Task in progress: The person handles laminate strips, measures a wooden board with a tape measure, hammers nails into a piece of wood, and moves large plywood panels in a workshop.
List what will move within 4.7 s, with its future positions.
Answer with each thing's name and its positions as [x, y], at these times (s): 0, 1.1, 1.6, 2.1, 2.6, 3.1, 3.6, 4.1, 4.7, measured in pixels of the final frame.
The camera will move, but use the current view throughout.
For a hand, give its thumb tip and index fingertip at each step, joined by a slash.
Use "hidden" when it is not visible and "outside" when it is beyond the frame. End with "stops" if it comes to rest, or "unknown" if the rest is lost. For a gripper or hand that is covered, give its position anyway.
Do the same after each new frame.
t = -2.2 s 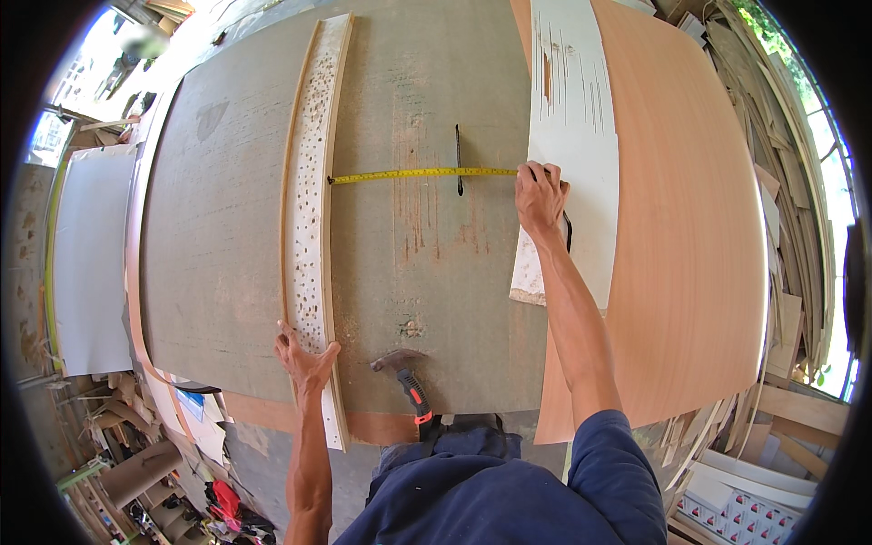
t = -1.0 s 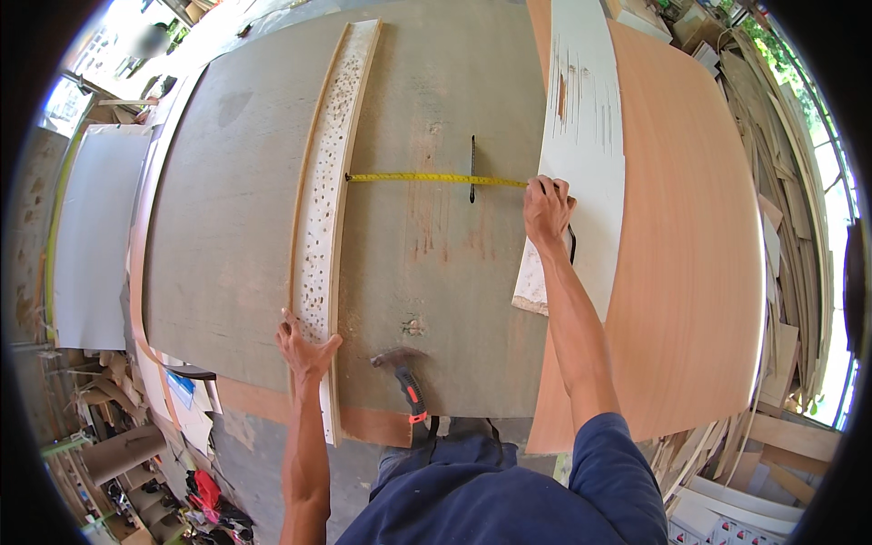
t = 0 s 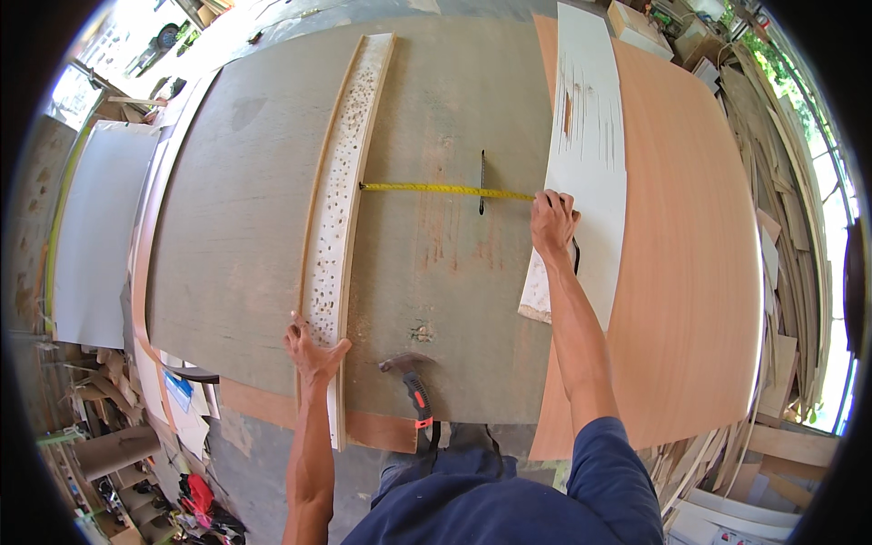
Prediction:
black and yellow tape measure: [553, 208] [256, 351] [240, 352] stops
claw hammer with black and red handle: [414, 387] [414, 387] [421, 383] [436, 378] [320, 346] [311, 338] [341, 342] [349, 277] [350, 279]
left hand: [340, 344]/[290, 315] [370, 337]/[313, 306] [357, 316]/[310, 294] [353, 256]/[318, 228] stops
right hand: [537, 205]/[537, 198] [261, 363]/[252, 357] [433, 390]/[452, 378] [429, 396]/[445, 392] [324, 364]/[336, 346] [314, 361]/[324, 342] [343, 360]/[357, 351] [352, 292]/[367, 283] [340, 279]/[354, 264]

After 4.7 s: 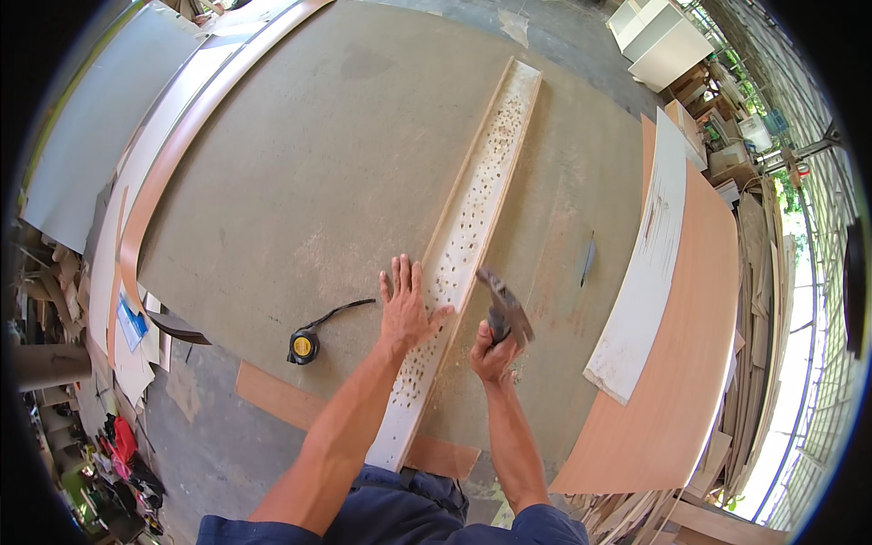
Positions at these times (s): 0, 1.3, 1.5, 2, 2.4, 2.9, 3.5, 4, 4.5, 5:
claw hammer with black and red handle: [501, 319] [501, 203] [521, 151] [522, 127] [517, 138] [369, 240] [337, 294] stops
right hand: [478, 312]/[494, 301] [491, 212]/[501, 227] [508, 165]/[514, 179] [503, 144]/[514, 152] [498, 152]/[510, 164] [367, 255]/[384, 246] [519, 445]/[518, 442] [479, 537]/[476, 535] [513, 522]/[510, 521] [570, 492]/[568, 493]

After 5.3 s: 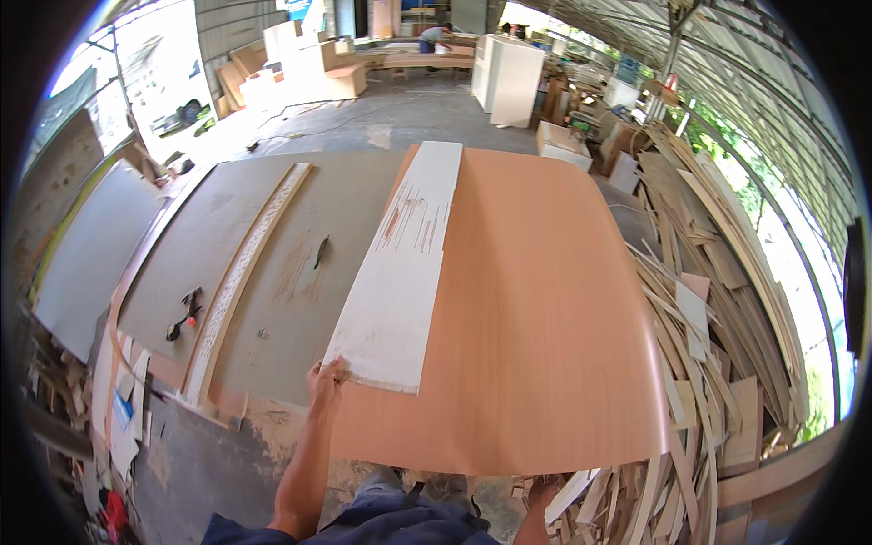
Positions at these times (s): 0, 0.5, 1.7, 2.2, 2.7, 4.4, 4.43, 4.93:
wide white scratched board: [406, 245] [383, 310] [349, 365] [370, 318] [364, 333] [255, 303] stops
large orange laminate sheet: [525, 300] [524, 303] [508, 307] [501, 306] [505, 304] [417, 306] stops
left hand: [341, 357]/[338, 358] [291, 481]/[294, 470] [272, 532]/[279, 521] [302, 470]/[309, 462] [284, 493]/[291, 480] [228, 434]/[240, 434] [230, 441]/[242, 442] outside
right hand: [540, 478]/[551, 476] [540, 444]/[550, 439] [505, 452]/[512, 445] [513, 460]/[521, 453] [518, 461]/[525, 456] [290, 397]/[295, 384] [288, 387]/[294, 372] [317, 343]/[335, 334]

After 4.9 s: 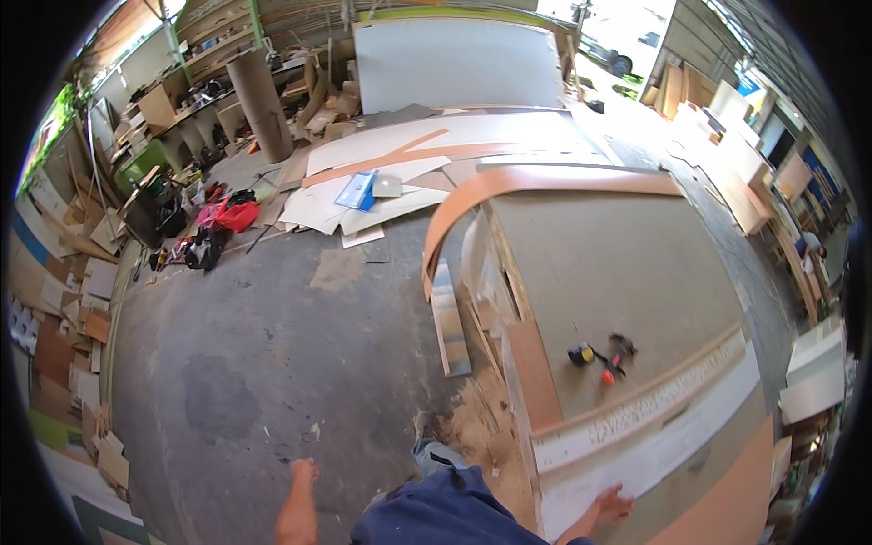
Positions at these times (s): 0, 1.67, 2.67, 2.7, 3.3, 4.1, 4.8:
long white laminate offcut: [395, 208] [395, 208] [414, 210] [414, 209] [406, 200] [405, 179] hidden
left hand: [311, 459]/[311, 461] [378, 212]/[382, 224] [378, 239]/[382, 243] [377, 238]/[382, 241] [371, 221]/[374, 224] [368, 196]/[368, 198] [457, 149]/[456, 152]
right hand: [619, 488]/[631, 499] [455, 203]/[453, 207] [458, 217]/[457, 223] [458, 215]/[457, 222] [456, 210]/[455, 215] [463, 236]/[463, 240] [538, 203]/[536, 206]

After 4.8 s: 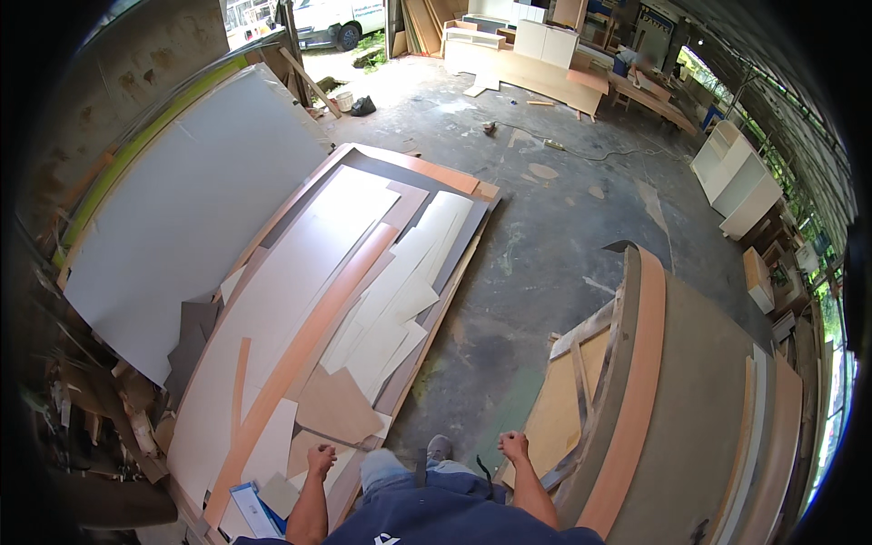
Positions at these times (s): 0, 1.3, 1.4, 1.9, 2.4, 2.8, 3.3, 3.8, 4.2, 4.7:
left hand: [332, 448]/[332, 447] [491, 205]/[487, 211] [486, 209]/[481, 215] [495, 182]/[494, 188] [486, 145]/[485, 150] [484, 148]/[484, 152] [464, 151]/[465, 154] [445, 161]/[446, 165] [437, 186]/[444, 191] [433, 199]/[437, 200]
right hand: [501, 437]/[501, 442] [600, 223]/[599, 225] [604, 200]/[602, 202] [576, 156]/[576, 159] [567, 146]/[567, 148] [519, 109]/[520, 110] [447, 109]/[448, 111] [428, 135]/[430, 137] [406, 154]/[408, 158] [411, 162]/[413, 166]

